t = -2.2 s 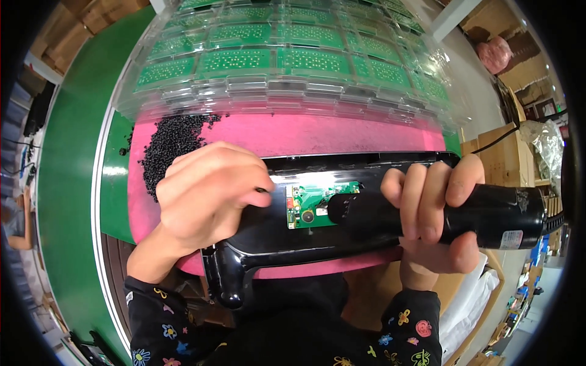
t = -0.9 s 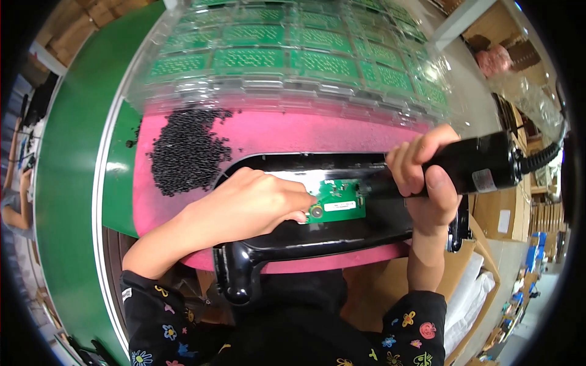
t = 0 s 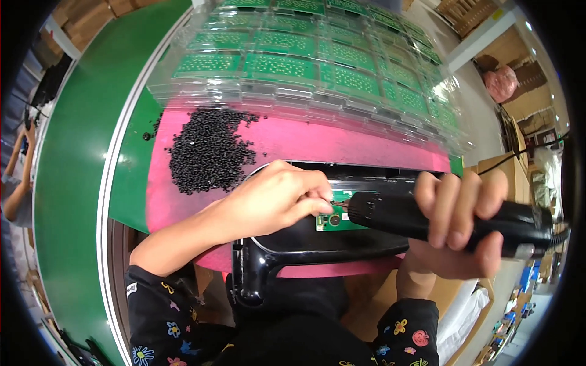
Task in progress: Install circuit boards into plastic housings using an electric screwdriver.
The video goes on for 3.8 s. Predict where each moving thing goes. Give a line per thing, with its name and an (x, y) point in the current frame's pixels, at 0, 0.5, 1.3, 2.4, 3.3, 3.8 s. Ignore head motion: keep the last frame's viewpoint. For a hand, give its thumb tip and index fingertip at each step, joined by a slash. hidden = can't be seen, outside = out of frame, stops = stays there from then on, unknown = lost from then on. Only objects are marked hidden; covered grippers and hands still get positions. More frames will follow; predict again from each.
black electric screwdriver: (444, 220) (430, 196) (417, 175) (429, 232) (419, 251) (452, 249)
left hand: (326, 204)/(329, 200) (321, 186)/(304, 185) (312, 199)/(312, 191) (328, 206)/(318, 200) (322, 217)/(314, 203) (328, 230)/(328, 217)
right hand: (495, 246)/(487, 205) (399, 208)/(413, 170) (379, 221)/(377, 172) (400, 291)/(405, 236) (367, 297)/(376, 255) (478, 295)/(471, 245)

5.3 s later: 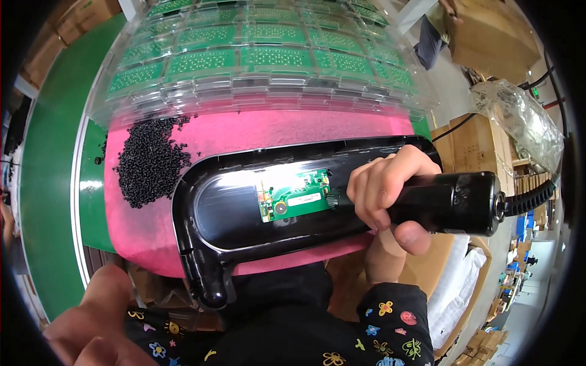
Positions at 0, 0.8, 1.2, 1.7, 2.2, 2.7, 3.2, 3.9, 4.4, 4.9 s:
black electric screwdriver: (421, 200) (395, 143) (355, 108) stops
black plastic housing with circuit board: (298, 201) (309, 214) (294, 218) (37, 166) (40, 259) hidden hidden (62, 318) stops
black plastic housing: hidden hidden hidden hidden hidden hidden (450, 252) (434, 291) (451, 285) (472, 281)
left hand: outside (225, 288)/(210, 292) (212, 308)/(242, 281) (83, 314)/(80, 272) (59, 289)/(49, 262) (47, 241)/(53, 204) (77, 220)/(98, 191) (194, 253)/(206, 248) (237, 264)/(246, 263) (242, 263)/(249, 261)
right hand: (398, 243)/(396, 189) (428, 116)/(409, 106) (318, 223)/(338, 178) outside outside (439, 201)/(452, 189) (430, 265)/(445, 263) (434, 298)/(444, 285) (457, 305)/(466, 295) (485, 309)/(495, 298)

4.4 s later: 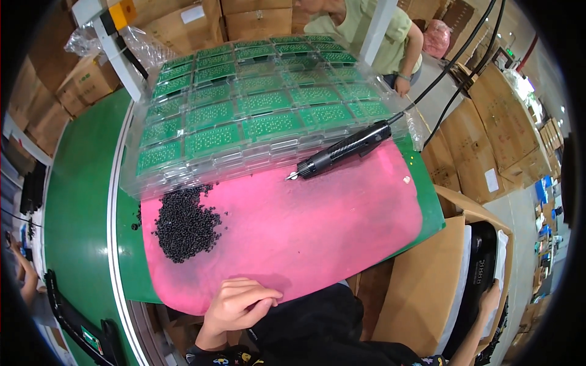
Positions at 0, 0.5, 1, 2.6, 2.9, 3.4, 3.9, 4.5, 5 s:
black plastic housing: (478, 274) (497, 263) (525, 216) (313, 247) stops
green circuit board: hidden hidden hidden (233, 146) (270, 187) (302, 229) (307, 251) (304, 242) (304, 242)
left hand: (270, 297)/(276, 295) (274, 295)/(279, 293) (267, 298)/(273, 291) (227, 193)/(215, 152) (235, 207)/(236, 169) (266, 252)/(271, 209) (281, 280)/(283, 239) (280, 268)/(278, 231) (280, 272)/(280, 229)
right hand: (489, 290)/(495, 277) (517, 282)/(524, 268) (546, 226)/(552, 212) (267, 137)/(246, 129) (304, 166)/(285, 155) (341, 247)/(342, 196) (341, 266)/(337, 228) (335, 255)/(330, 219) (336, 254)/(331, 218)

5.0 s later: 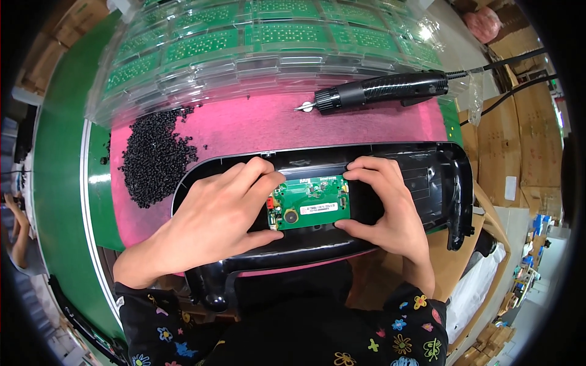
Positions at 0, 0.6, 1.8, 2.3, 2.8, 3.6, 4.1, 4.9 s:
black electric screwdriver: (381, 91) (381, 91) (397, 86) (416, 195) (424, 232) (468, 240) (464, 189) (421, 176)
pinch of small black screws: hidden hidden hidden (261, 176) (284, 186) hidden hidden hidden
left hand: (271, 234)/(279, 179) (273, 232)/(282, 179) (201, 140)/(201, 129) (248, 179)/(248, 162) (267, 198)/(261, 182) (257, 194)/(276, 179) (251, 210)/(282, 197) (244, 210)/(283, 198)
right hand: (345, 223)/(350, 177) (348, 221)/(352, 175) (421, 60)/(410, 32) (509, 251)/(511, 163) (495, 311)/(520, 228) (510, 283)/(511, 217) (436, 201)/(445, 158) (360, 209)/(364, 178)

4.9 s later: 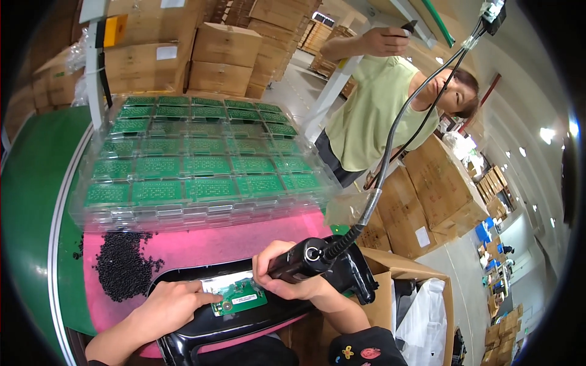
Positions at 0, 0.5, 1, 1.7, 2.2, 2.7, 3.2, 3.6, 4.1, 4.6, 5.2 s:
black electric screwdriver: (298, 262) (295, 249) (310, 275) (305, 295) (310, 299) (285, 287) (265, 287) (262, 279) (241, 273) (262, 282) (284, 297)
left hand: (192, 307)/(219, 298) (193, 303)/(219, 298) (203, 302)/(221, 290) (214, 305)/(220, 289) (214, 318)/(219, 312) (213, 296)/(207, 290) (202, 298)/(208, 291) (204, 280)/(199, 274) (206, 283)/(198, 279) (217, 300)/(212, 290) (220, 311)/(214, 295)
right hand: (263, 286)/(261, 269) (268, 277)/(265, 261) (285, 294)/(275, 272) (271, 322)/(272, 297) (302, 328)/(278, 306) (296, 304)/(279, 275) (281, 297)/(266, 267) (249, 287)/(248, 261) (213, 293)/(223, 268) (289, 282)/(274, 262) (338, 313)/(327, 282)

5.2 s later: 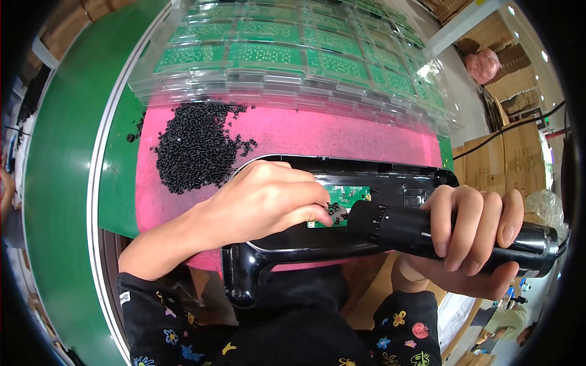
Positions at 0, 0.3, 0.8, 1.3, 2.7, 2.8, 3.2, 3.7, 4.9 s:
black electric screwdriver: (449, 234) (444, 236) (438, 228) (420, 230) (436, 233) (431, 231) (418, 227) (419, 230) (448, 240)
left hand: (321, 223)/(321, 201) (319, 222)/(322, 201) (316, 209)/(320, 194) (310, 195)/(322, 185) (317, 193)/(316, 188) (319, 188)/(314, 184) (324, 194)/(309, 188) (327, 199)/(314, 185) (312, 241)/(328, 207)
right hand: (506, 278)/(508, 234) (498, 284)/(503, 235) (461, 260)/(448, 209) (408, 268)/(409, 216) (471, 260)/(460, 218) (458, 255)/(446, 214) (425, 255)/(417, 209) (418, 262)/(414, 213) (491, 285)/(490, 233)

